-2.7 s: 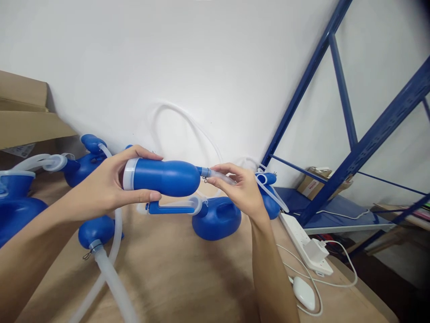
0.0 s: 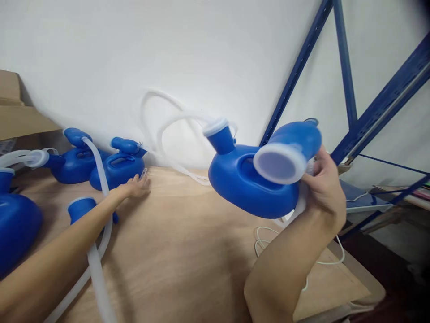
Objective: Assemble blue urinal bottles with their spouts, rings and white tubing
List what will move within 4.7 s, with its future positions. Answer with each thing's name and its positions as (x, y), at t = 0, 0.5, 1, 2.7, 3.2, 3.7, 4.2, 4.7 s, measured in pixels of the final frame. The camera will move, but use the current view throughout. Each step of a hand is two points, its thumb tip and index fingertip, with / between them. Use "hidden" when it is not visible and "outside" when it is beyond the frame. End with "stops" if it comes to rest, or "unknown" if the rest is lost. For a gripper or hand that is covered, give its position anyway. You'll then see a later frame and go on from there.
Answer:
blue spout with handle clip: (292, 148) (289, 128) (286, 113) (170, 149) stops
blue urinal bottle: (250, 181) (239, 155) (229, 129) (161, 169) stops
blue urinal bottle: (245, 185) (245, 185) (245, 185) (245, 185) (244, 188) (201, 195) (210, 212) (201, 216)
blue spout with handle clip: (257, 164) (257, 164) (257, 164) (257, 164) (254, 165) (205, 165) (197, 168) (200, 176)
translucent white spout cap: hidden hidden (138, 185) (133, 190) (141, 186) (158, 167) (207, 206) (178, 182)
white corrugated tube: (299, 205) (275, 192) (257, 183) (220, 284) stops
white corrugated tube: (262, 181) (262, 181) (262, 181) (262, 181) (272, 189) (206, 180) (223, 208) (212, 209)
left hand: (153, 182)/(149, 176) (154, 184)/(151, 180) (148, 187)/(146, 182) (143, 188)/(140, 184) (142, 185)/(145, 164) (164, 170)/(136, 119) (219, 211)/(213, 163) (188, 187)/(182, 150)

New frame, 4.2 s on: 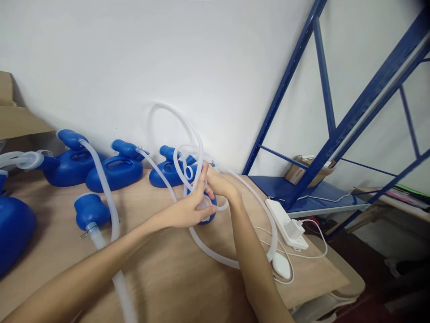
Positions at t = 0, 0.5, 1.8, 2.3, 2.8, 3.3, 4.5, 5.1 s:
blue urinal bottle: (208, 210) (201, 216) (193, 226) (200, 226) (204, 219) stops
blue spout with handle clip: (195, 170) (198, 178) (193, 183) (198, 184) (199, 183) (203, 185) stops
translucent white spout cap: (204, 206) (176, 184) (182, 182) (187, 184) (185, 185) (194, 188) (199, 192) (197, 192)
white corrugated tube: (218, 207) (209, 209) (200, 222) (205, 215) (207, 211) stops
left hand: (215, 210)/(209, 165) (186, 189)/(180, 153) (186, 185)/(172, 153) (189, 186)/(193, 169) (189, 193)/(192, 171) (190, 194)/(201, 181) (200, 200)/(207, 175) (199, 200)/(206, 180)
right hand: (199, 183)/(196, 184) (192, 189)/(192, 173) (185, 193)/(191, 176) (190, 193)/(194, 176) (190, 193)/(193, 176) (209, 184)/(195, 178) (210, 170)/(199, 177) (207, 169)/(199, 179)

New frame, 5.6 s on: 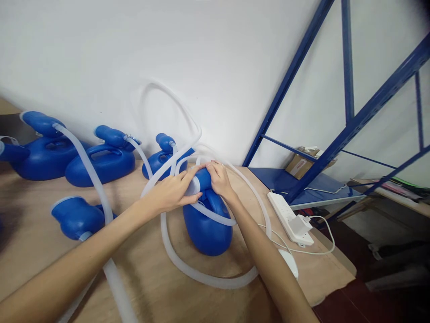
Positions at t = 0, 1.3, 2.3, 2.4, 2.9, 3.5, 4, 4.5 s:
blue urinal bottle: (208, 223) (208, 223) (208, 223) (208, 223) (210, 206) (203, 209) stops
blue spout with handle clip: (203, 179) (204, 180) (207, 173) (206, 175) (204, 167) (200, 167) (202, 164) (215, 149)
translucent white spout cap: (193, 187) (194, 186) (191, 181) (191, 181) (190, 169) (186, 165) (191, 159) (199, 143)
white corrugated tube: (214, 215) (214, 215) (214, 215) (214, 215) (211, 207) (211, 196) stops
left hand: (201, 193)/(202, 163) (198, 196)/(207, 168) (200, 185)/(205, 172) (200, 184)/(202, 164) (197, 184)/(190, 167) (191, 183)/(186, 181) (191, 179)/(187, 182) (200, 176)/(195, 172)
right hand: (206, 161)/(197, 173) (203, 160)/(198, 171) (205, 180)/(208, 162) (199, 201)/(211, 166) (206, 190)/(207, 170) (197, 180)/(206, 160) (195, 174)/(205, 158) (207, 158)/(223, 143)

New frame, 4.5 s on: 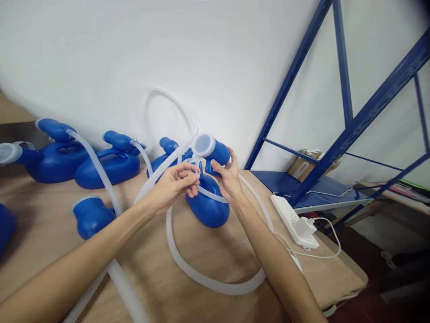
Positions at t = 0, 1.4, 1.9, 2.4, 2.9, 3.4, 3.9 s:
translucent white spout cap: (203, 145) (201, 139) (203, 137) (201, 142) (203, 145) (197, 153) (197, 142)
left hand: (204, 176)/(200, 174) (203, 169)/(193, 172) (205, 170)/(199, 167) (205, 175)/(202, 176) (206, 174)/(206, 175) (209, 174)/(203, 172) (201, 167)/(196, 155)
right hand: (211, 160)/(226, 146) (196, 173)/(229, 139) (202, 175)/(229, 138) (198, 180)/(223, 139) (202, 181)/(225, 142) (199, 183)/(229, 142) (200, 170)/(233, 134)

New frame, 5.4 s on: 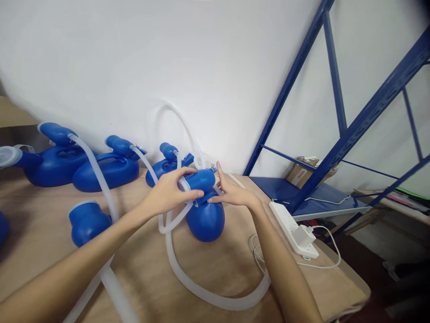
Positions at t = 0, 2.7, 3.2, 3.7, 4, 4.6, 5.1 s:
blue spout with handle clip: (200, 180) (237, 224) stops
translucent white spout cap: (183, 184) (237, 238) stops
blue urinal bottle: (4, 227) outside (79, 262) (153, 226) (156, 220) stops
blue spout with handle clip: (89, 223) (89, 223) (143, 178) (127, 175) (133, 181) stops
white plastic ring: hidden outside (37, 197) (115, 194) hidden hidden hidden
white corrugated tube: (117, 294) outside (195, 306) (175, 301) (174, 298) (176, 284) (178, 273)
left hand: (205, 189)/(198, 172) outside (99, 263)/(103, 215) (141, 218)/(151, 223) (133, 202)/(141, 194) (145, 199)/(140, 198) (129, 186)/(127, 194)
right hand: (208, 201)/(219, 161) outside/(112, 239) (182, 180)/(181, 179) (160, 189)/(162, 177) (160, 190)/(161, 181) (163, 186)/(161, 183) (163, 187)/(162, 185)

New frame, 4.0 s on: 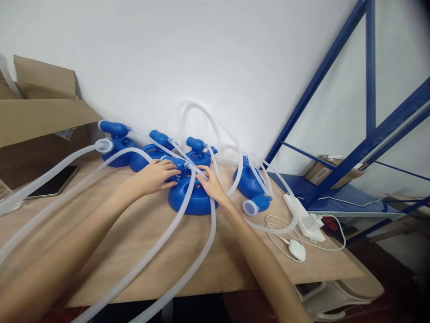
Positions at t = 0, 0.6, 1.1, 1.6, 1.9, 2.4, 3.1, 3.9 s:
white plastic ring: hidden hidden hidden (164, 180) (167, 174) (161, 180) (149, 191) (149, 191)
white corrugated tube: (210, 242) (210, 237) (213, 231) (215, 231) (215, 230) (217, 228) (217, 224) (222, 209)
long white corrugated tube: (168, 233) (168, 233) (168, 233) (176, 221) (181, 204) stops
left hand: (176, 182)/(180, 176) (183, 180)/(178, 180) (172, 169)/(170, 176) (156, 172)/(151, 165) (175, 172)/(163, 179) (174, 170)/(159, 177) (164, 174)/(160, 179) (178, 157)/(171, 151)
right hand: (195, 175)/(194, 168) (195, 171)/(193, 170) (196, 173)/(194, 171) (198, 172)/(195, 172) (198, 172)/(196, 172) (197, 172)/(195, 175) (200, 166)/(197, 168) (201, 178)/(196, 156)

